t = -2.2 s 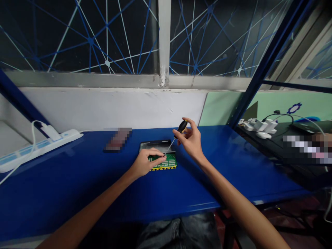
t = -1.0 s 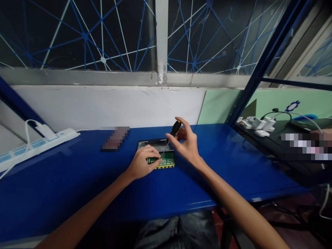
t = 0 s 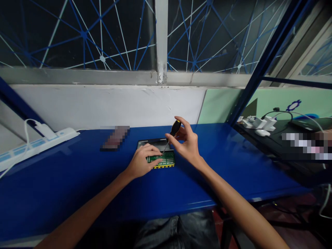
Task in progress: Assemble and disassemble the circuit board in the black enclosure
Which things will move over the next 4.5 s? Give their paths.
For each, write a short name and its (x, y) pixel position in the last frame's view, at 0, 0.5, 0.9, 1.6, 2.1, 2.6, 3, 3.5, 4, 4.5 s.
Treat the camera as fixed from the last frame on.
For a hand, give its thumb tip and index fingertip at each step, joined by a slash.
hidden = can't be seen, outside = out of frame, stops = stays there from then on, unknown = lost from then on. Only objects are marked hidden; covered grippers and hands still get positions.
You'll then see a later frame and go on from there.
left hand: (163, 158)/(163, 157) (163, 163)/(166, 157) (164, 164)/(166, 158) (164, 158)/(166, 155) (169, 145)/(170, 147) (168, 147)/(169, 148) (169, 147)/(172, 148) stops

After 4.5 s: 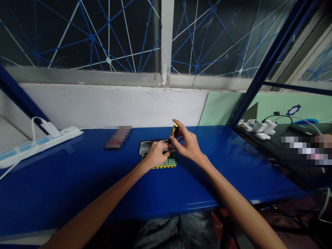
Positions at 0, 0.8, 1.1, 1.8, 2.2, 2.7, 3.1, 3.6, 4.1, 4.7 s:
black and yellow screwdriver: (175, 133) (173, 133) (174, 133) (174, 134) (175, 133) (185, 128) (182, 130) (184, 127) (184, 127) (170, 130)
left hand: (171, 150)/(175, 150) (172, 150)/(174, 149) (172, 151)/(174, 148) (171, 150)/(176, 149) (172, 150)/(176, 149) (172, 152)/(174, 149) (172, 153)/(175, 152) (174, 155)/(176, 152) (172, 151)/(173, 151) (160, 147)/(164, 145)
right hand: (173, 138)/(174, 120) (174, 139)/(174, 121) (173, 139)/(174, 121) (173, 139)/(173, 122) (174, 139)/(174, 122) (184, 131)/(184, 118) (182, 135)/(181, 121) (182, 131)/(185, 116) (181, 130)/(186, 115) (167, 134)/(172, 117)

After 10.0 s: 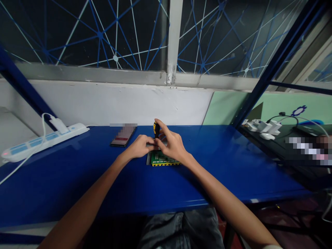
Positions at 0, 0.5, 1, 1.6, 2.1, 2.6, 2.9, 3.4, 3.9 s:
black and yellow screwdriver: (156, 131) (157, 132) (158, 132) (187, 124) (197, 138) (196, 137) (196, 137) (196, 137) hidden
green circuit board on black base plate: (165, 158) (164, 158) (165, 158) (165, 157) (166, 158) (166, 157) (167, 157) (168, 155) (161, 144)
left hand: (158, 147)/(156, 152) (157, 147)/(158, 150) (158, 148)/(159, 150) (160, 150)/(163, 150) (159, 150)/(160, 152) unknown
right hand: (160, 141)/(156, 120) (157, 141)/(156, 121) (159, 140)/(159, 119) (185, 125)/(189, 114) (194, 139)/(195, 131) (194, 136)/(196, 130) (178, 149)/(177, 146) (176, 148)/(178, 148) (172, 138)/(173, 136)

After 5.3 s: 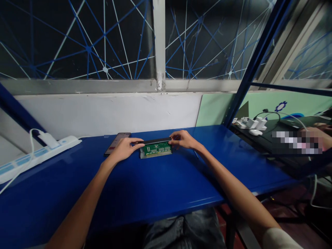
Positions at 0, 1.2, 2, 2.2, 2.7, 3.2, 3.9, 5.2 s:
left hand: (143, 144)/(144, 143) (144, 144)/(144, 142) (144, 146)/(144, 143) (144, 146)/(144, 143) (144, 149)/(143, 145) (145, 154)/(146, 148) (144, 161)/(150, 150) (140, 162)/(143, 149)
right hand: (169, 144)/(171, 142) (170, 143)/(171, 141) (170, 144)/(167, 140) (170, 143)/(167, 140) (170, 146)/(169, 142) (170, 150)/(171, 146) (171, 156)/(169, 148) (170, 159)/(168, 146)

